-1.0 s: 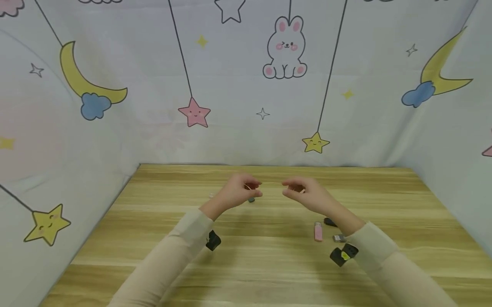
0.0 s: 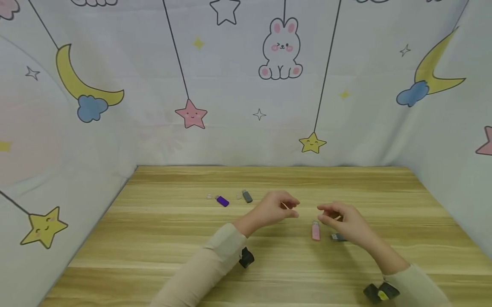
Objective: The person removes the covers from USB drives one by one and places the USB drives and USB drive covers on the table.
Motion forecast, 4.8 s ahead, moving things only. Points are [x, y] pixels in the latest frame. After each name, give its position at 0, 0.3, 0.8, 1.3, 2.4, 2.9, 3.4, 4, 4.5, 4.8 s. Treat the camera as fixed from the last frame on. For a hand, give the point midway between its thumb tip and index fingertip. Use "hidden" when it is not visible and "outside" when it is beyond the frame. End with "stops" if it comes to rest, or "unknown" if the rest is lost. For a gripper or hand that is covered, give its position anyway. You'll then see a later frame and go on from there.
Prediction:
pink USB drive: [316, 232] [316, 232] [316, 232] [316, 232] [315, 228] [313, 228] [312, 230] [311, 230] [306, 227] [303, 229]
clear USB cap: [316, 223] [316, 223] [316, 223] [316, 223] [314, 222] [311, 224] [308, 226] [305, 226] [302, 225] [298, 226]
left hand: [294, 207] [299, 211] [304, 214] [306, 217] [307, 221] [306, 224] [305, 227] [299, 227] [297, 226] [295, 228]
right hand: [312, 211] [314, 215] [313, 223] [312, 225] [308, 227] [306, 230] [308, 232] [302, 230] [298, 226] [296, 227]

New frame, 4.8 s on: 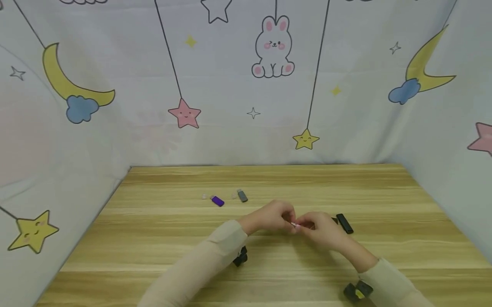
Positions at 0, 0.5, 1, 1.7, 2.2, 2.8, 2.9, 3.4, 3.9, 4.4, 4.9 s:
pink USB drive: [298, 227] [288, 231] [283, 244] [289, 241] [282, 232] [273, 207] [272, 201] [269, 183] [269, 175] [266, 175] [267, 181]
clear USB cap: [293, 224] [284, 230] [278, 242] [263, 243] [256, 235] hidden hidden hidden hidden hidden hidden
left hand: [289, 226] [282, 233] [274, 245] [259, 244] [252, 235] [247, 209] [247, 204] [251, 187] [253, 179] [255, 179] [256, 184]
right hand: [291, 225] [281, 231] [274, 244] [280, 239] [274, 231] [266, 206] [264, 201] [261, 180] [262, 174] [261, 174] [261, 180]

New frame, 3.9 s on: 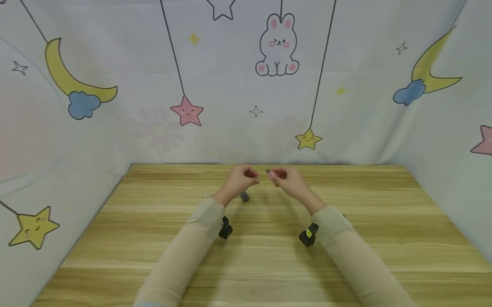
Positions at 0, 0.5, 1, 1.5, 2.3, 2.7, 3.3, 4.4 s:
pink USB drive: [271, 175] [268, 174] [269, 181] [268, 186] [268, 188] [268, 188] [268, 188] hidden
left hand: [255, 179] [257, 179] [258, 183] [258, 186] [258, 188] [258, 188] [258, 189] [288, 182]
right hand: [265, 173] [263, 173] [263, 180] [263, 186] [263, 188] [264, 188] [265, 188] [296, 178]

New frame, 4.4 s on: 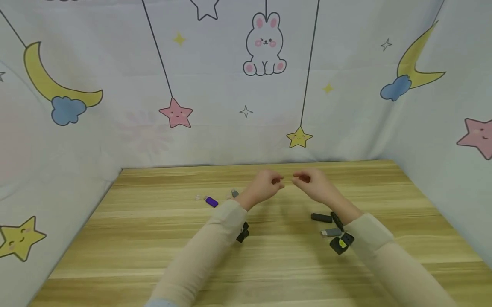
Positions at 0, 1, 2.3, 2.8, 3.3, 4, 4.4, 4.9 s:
gray USB drive: [333, 232] [333, 232] [332, 232] [330, 231] [320, 230] [302, 236] [292, 245] [289, 248]
clear USB cap: [324, 233] [324, 233] [323, 234] [320, 231] [311, 229] [294, 236] [283, 243] [278, 248]
left hand: [280, 181] [321, 222] [318, 236] [313, 234] [305, 229] [291, 237] [281, 244] [276, 249]
right hand: [288, 177] [322, 212] [321, 233] [317, 232] [306, 229] [289, 235] [278, 243] [273, 248]

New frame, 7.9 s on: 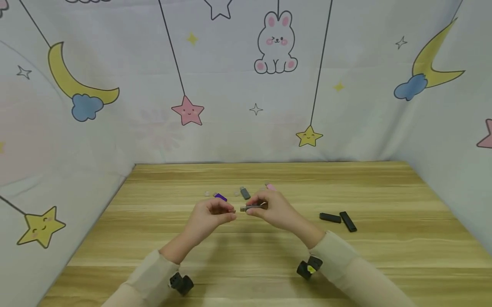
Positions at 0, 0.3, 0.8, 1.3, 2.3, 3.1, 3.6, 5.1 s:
gray USB drive: [251, 207] [243, 205] [233, 205] [225, 210] [224, 215] [223, 214] [224, 214] hidden
clear USB cap: [234, 212] [224, 212] [215, 213] [211, 212] [213, 216] [213, 216] [213, 215] hidden
left hand: [231, 213] [222, 213] [213, 212] [209, 211] [210, 216] [210, 214] [211, 213] [270, 187]
right hand: [242, 208] [235, 205] [228, 206] [221, 208] [220, 212] [221, 211] [221, 211] [287, 190]

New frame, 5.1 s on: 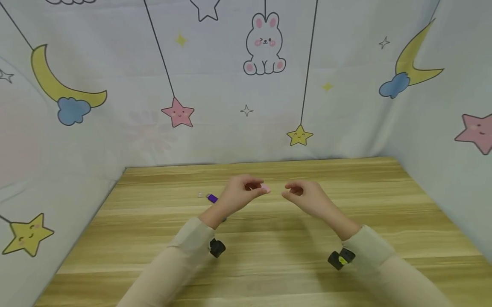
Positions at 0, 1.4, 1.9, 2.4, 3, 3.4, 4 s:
black USB drive: [322, 214] [322, 214] [322, 214] [323, 212] [322, 212] [319, 212] [305, 208]
left hand: [262, 186] [308, 200] [310, 206] [312, 213] [311, 214] [307, 213] [295, 210]
right hand: [279, 189] [314, 202] [314, 208] [314, 212] [314, 211] [310, 211] [299, 208]

